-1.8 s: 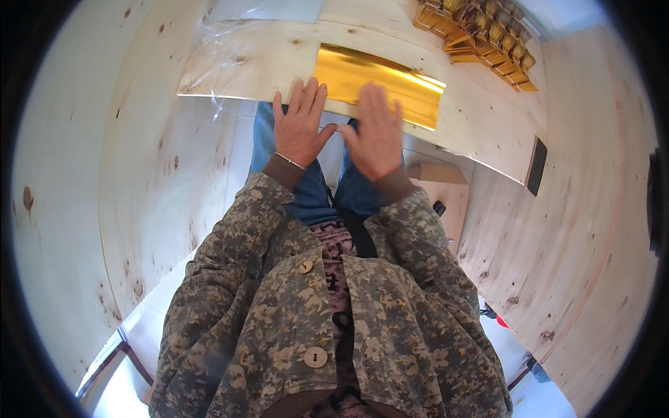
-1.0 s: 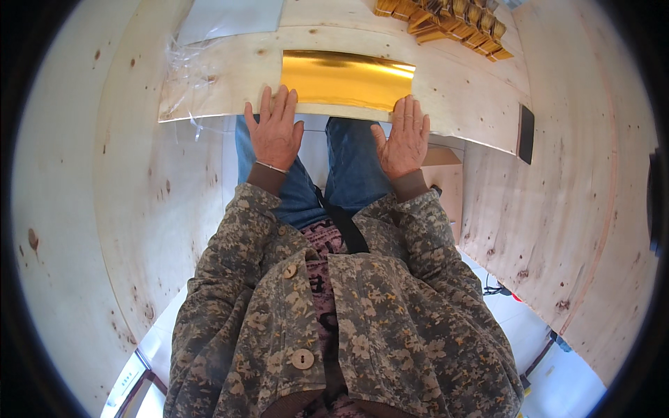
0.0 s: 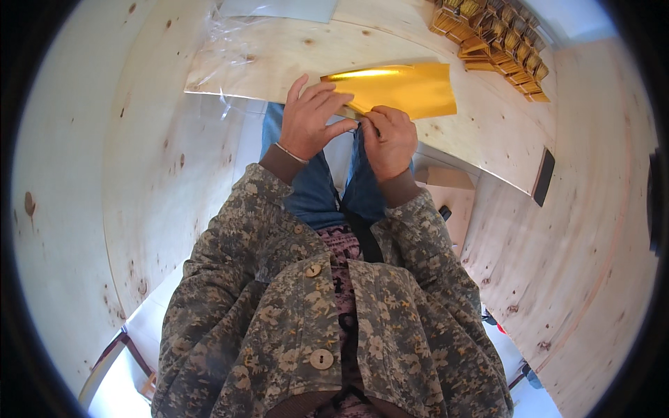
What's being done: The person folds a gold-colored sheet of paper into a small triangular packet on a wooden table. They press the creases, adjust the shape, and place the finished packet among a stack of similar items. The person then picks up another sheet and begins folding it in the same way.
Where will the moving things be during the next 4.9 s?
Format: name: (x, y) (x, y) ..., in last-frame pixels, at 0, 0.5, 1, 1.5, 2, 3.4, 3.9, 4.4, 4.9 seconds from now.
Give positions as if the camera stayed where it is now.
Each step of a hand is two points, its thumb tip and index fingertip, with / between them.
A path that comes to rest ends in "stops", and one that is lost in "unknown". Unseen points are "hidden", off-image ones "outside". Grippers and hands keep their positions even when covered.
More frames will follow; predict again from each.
gold foil paper sheet: (395, 90) (395, 89) (392, 90) (391, 89) (386, 88) (381, 87) stops
left hand: (349, 118)/(347, 97) (339, 95)/(336, 70) (366, 127)/(356, 90) (366, 127)/(357, 90) (370, 131)/(357, 94) (371, 134)/(354, 100) stops
right hand: (365, 120)/(369, 114) (380, 97)/(386, 97) (393, 112)/(397, 101) (399, 110)/(403, 99) (384, 95)/(383, 82) (389, 98)/(379, 81) stops

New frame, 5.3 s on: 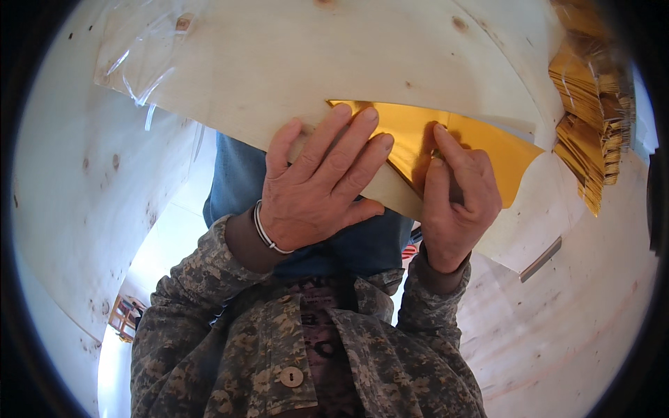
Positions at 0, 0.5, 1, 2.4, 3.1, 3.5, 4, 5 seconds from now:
gold foil paper sheet: (434, 140) (435, 143) (434, 143) (444, 145) (450, 134) (450, 129) stops
left hand: (384, 206)/(377, 137) (384, 204)/(380, 138) (384, 205)/(380, 138) (362, 173)/(388, 122) (351, 138)/(387, 100) (376, 167)/(419, 132) (389, 176)/(435, 151) (393, 192)/(436, 169)
right hand: (437, 160)/(438, 128) (434, 161)/(438, 128) (435, 161)/(439, 127) (430, 146)/(437, 119) (435, 132)/(433, 106) (441, 122)/(433, 95) (452, 117)/(435, 90) (446, 123)/(435, 92)

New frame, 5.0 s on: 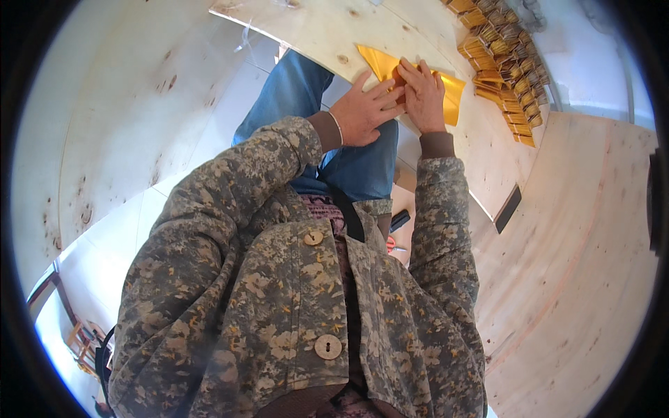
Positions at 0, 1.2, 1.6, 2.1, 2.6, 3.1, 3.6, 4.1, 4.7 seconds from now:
gold foil paper sheet: (410, 82) (405, 84) (406, 85) (408, 104) (395, 111) (432, 92) (430, 94) (418, 97) (420, 94)
left hand: (378, 130)/(404, 104) (372, 93)/(366, 53) (368, 84)/(361, 46) (372, 112)/(362, 113) (370, 95)/(370, 87) (414, 108)/(424, 80) (393, 99)/(405, 94) (373, 94)/(382, 90) (383, 87)/(387, 73)
right hand: (405, 84)/(397, 68) (390, 87)/(398, 68) (394, 82)/(395, 70) (388, 98)/(391, 92) (405, 88)/(413, 75) (447, 105)/(443, 104) (445, 112)/(442, 110) (447, 138)/(439, 137) (397, 97)/(403, 92)

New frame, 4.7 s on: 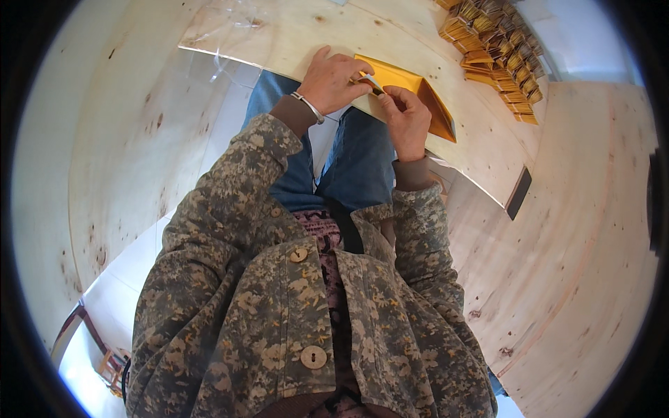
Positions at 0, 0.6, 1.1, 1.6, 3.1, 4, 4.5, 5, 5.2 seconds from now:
left hand: (366, 89)/(367, 74) (375, 74)/(365, 72) (377, 73)/(370, 70) (369, 102)/(375, 82) (374, 125)/(379, 82) (375, 127)/(379, 84) (351, 70)/(360, 57) (356, 68)/(356, 59) (356, 66)/(358, 59)
right hand: (381, 97)/(387, 90) (386, 88)/(383, 90) (387, 82)/(384, 86) (397, 84)/(395, 89) (403, 89)/(402, 96) (407, 89)/(406, 92) stops

